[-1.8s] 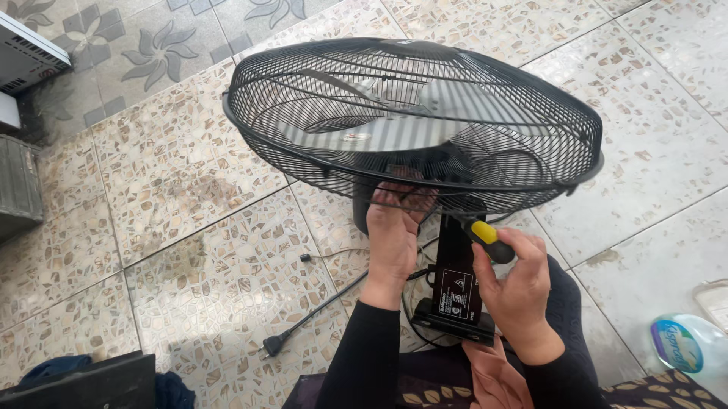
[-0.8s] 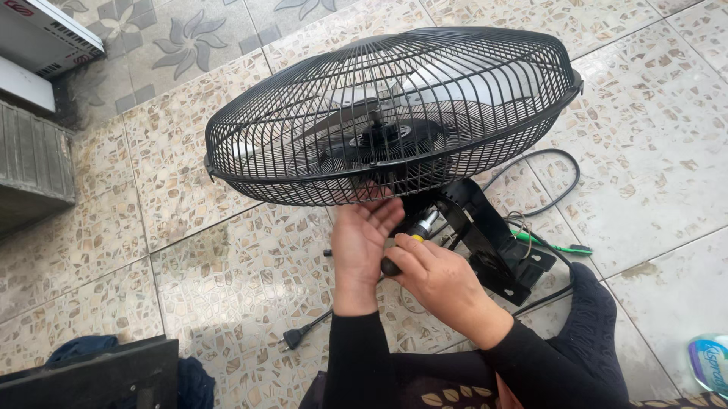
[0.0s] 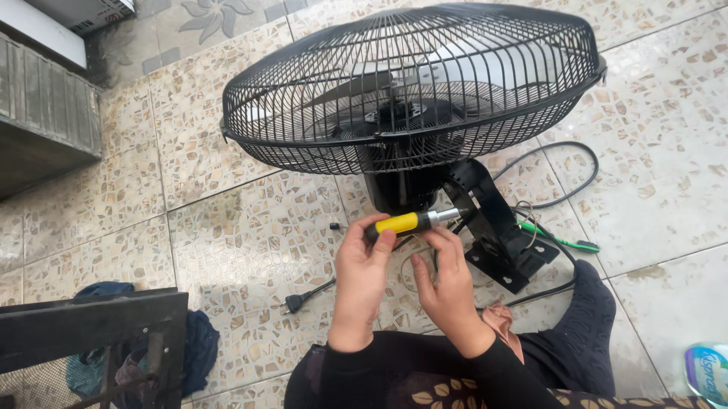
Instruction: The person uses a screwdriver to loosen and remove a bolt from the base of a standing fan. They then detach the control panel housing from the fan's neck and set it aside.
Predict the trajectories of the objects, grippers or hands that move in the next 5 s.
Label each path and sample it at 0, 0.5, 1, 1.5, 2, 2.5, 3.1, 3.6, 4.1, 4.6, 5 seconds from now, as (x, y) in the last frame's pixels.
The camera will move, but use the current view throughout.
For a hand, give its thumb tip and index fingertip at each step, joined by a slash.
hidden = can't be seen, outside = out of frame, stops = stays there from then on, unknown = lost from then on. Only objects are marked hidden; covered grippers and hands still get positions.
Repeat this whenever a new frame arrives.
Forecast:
left hand: (391, 232)/(387, 217) (391, 228)/(383, 214) (391, 232)/(384, 217) (388, 231)/(382, 220) (389, 233)/(383, 222) (392, 231)/(387, 221) (386, 216)/(395, 230) (374, 203)/(396, 245) (407, 246)/(401, 242) (390, 225)/(382, 221) (391, 229)/(383, 224)
right hand: (415, 257)/(427, 233) (470, 224)/(503, 195) (471, 225)/(504, 196) (470, 225)/(504, 198) (470, 225)/(504, 198) (470, 225)/(504, 197) (472, 223)/(511, 196) (420, 226)/(409, 209) (425, 235)/(412, 209) (424, 233)/(412, 205) (427, 238)/(415, 212)

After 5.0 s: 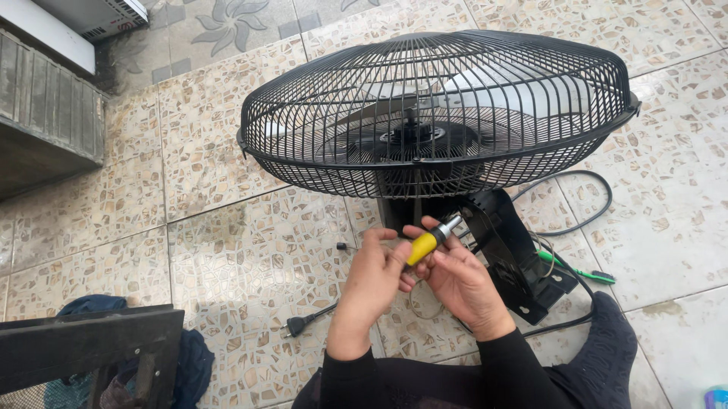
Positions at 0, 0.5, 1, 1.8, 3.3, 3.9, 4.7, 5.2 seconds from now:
left hand: (405, 245)/(395, 238) (410, 242)/(390, 227) (409, 234)/(396, 225) (434, 266)/(402, 222) (419, 265)/(398, 228) (425, 238)/(389, 218) (438, 267)/(400, 221) (441, 276)/(410, 233)
right hand: (442, 256)/(429, 228) (439, 251)/(427, 220) (443, 251)/(429, 221) (447, 248)/(434, 241) (448, 253)/(432, 229) (441, 246)/(431, 230) (448, 235)/(434, 236) (437, 240)/(442, 226)

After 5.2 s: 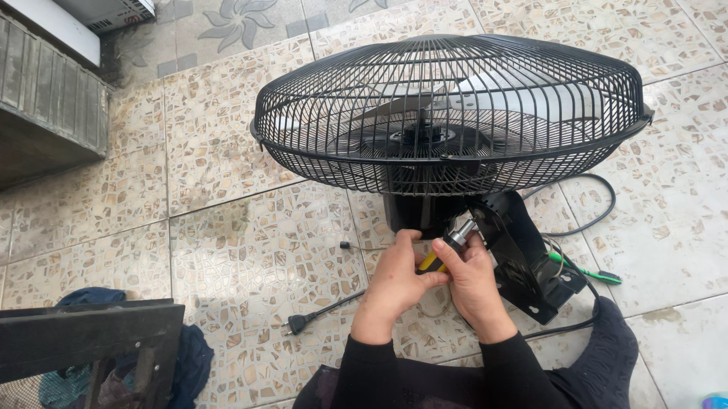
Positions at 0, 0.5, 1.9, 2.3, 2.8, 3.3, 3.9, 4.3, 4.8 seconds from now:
left hand: (444, 279)/(413, 235) (451, 279)/(414, 231) (441, 249)/(425, 230) (449, 265)/(418, 226) (426, 235)/(402, 224) (450, 275)/(434, 248) (431, 234)/(434, 257) (437, 244)/(425, 253) (432, 243)/(418, 258)
right hand: (441, 243)/(445, 229) (440, 239)/(444, 230) (464, 246)/(445, 226) (463, 244)/(444, 235) (449, 240)/(448, 232) (449, 241)/(449, 239) (484, 225)/(462, 210) (474, 221)/(464, 214) (471, 226)/(466, 217)

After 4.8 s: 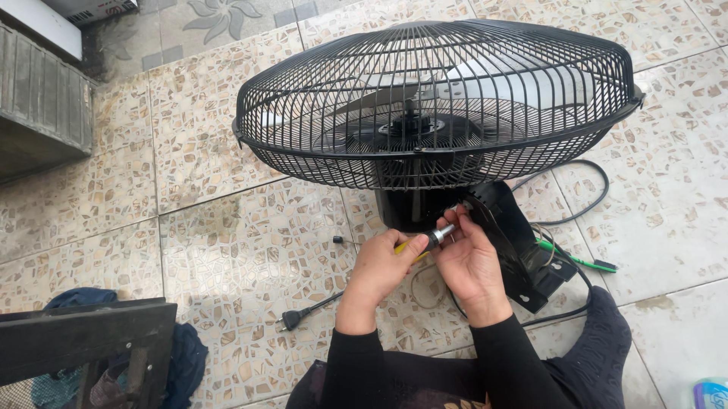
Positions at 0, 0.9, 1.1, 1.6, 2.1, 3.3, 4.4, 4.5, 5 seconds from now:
black electric fan: (427, 135) (432, 136) (425, 140) (424, 138) (423, 138) (423, 137) (424, 136) (422, 138) (448, 164)
yellow and black screwdriver: (421, 241) (399, 209) (396, 215) (429, 242) (420, 238) (425, 242) (427, 229) (426, 228) (424, 264)
left hand: (426, 237)/(412, 251) (411, 215)/(399, 223) (406, 224)/(395, 221) (436, 257)/(419, 242) (427, 251)/(410, 237) (434, 257)/(419, 246) (438, 235)/(418, 224) (436, 232)/(417, 234) (430, 234)/(436, 263)
right hand: (464, 218)/(459, 209) (488, 233)/(521, 211) (481, 234)/(516, 211) (474, 238)/(510, 216) (474, 240)/(509, 217) (474, 239)/(507, 217) (471, 232)/(504, 209) (470, 234)/(504, 211) (477, 281)/(514, 257)

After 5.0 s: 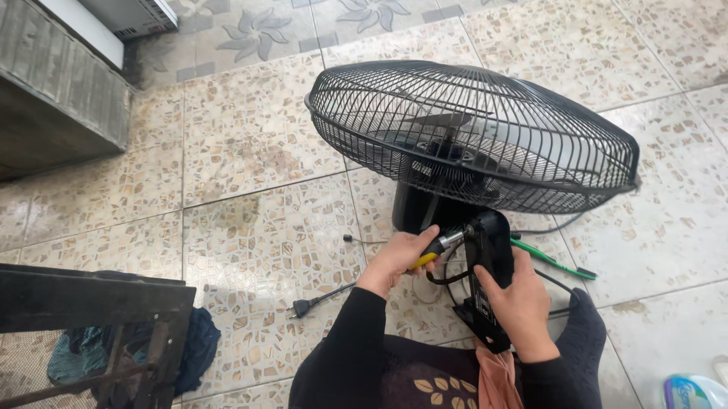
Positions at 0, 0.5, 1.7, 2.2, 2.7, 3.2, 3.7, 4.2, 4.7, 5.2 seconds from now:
black electric fan: (457, 165) (461, 180) (481, 185) (465, 190) (470, 211) (470, 211) (470, 211) (470, 211) (470, 211) (463, 212)
yellow and black screwdriver: (431, 253) (427, 253) (434, 255) (393, 258) outside outside outside (453, 336) (486, 338) (412, 297)
left hand: (438, 226)/(441, 254) (435, 263)/(426, 247) (433, 255)/(422, 232) (374, 250)/(395, 262) outside unknown
right hand: (477, 269)/(509, 250) (478, 288)/(508, 275) (484, 310)/(526, 290) (458, 333)/(479, 306) outside outside outside/(433, 385) (445, 341)/(446, 317) (489, 350)/(491, 325) (454, 311)/(513, 287)

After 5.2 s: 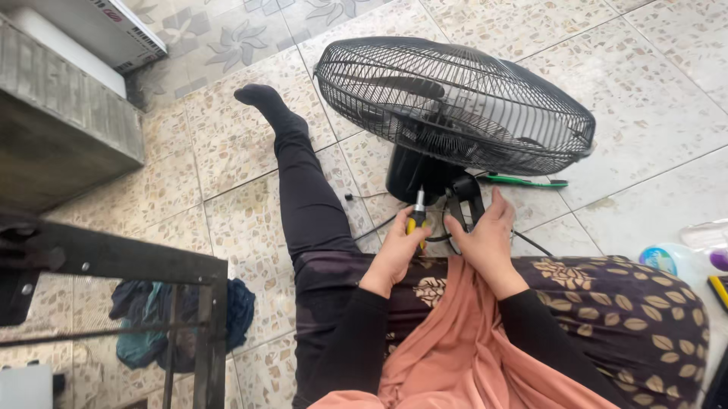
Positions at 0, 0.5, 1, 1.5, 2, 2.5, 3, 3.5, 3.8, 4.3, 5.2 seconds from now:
black electric fan: (441, 130) (463, 118) (470, 116) (464, 118) (460, 120) (465, 123) (464, 133) (473, 117) (469, 119) (464, 123) (476, 116)
yellow and black screwdriver: (416, 218) (421, 198) (418, 188) (417, 190) (413, 196) (413, 190) (406, 202) (416, 188) (417, 195) (417, 200) (419, 192)
left hand: (429, 225)/(425, 209) (423, 206)/(413, 197) (404, 187)/(407, 183) (416, 192)/(406, 184) (413, 198)/(404, 192) (407, 192)/(400, 186) (402, 205)/(393, 195) (414, 191)/(404, 185) (417, 197)/(404, 190) (418, 198)/(406, 191) (413, 189)/(408, 184)
right hand: (452, 218)/(494, 187) (467, 212)/(494, 192) (469, 215)/(497, 191) (466, 214)/(494, 195) (465, 214)/(491, 190) (462, 223)/(487, 192) (466, 227)/(488, 197) (463, 216)/(489, 196) (466, 217)/(494, 197) (466, 223)/(492, 201) (430, 198)/(428, 180)

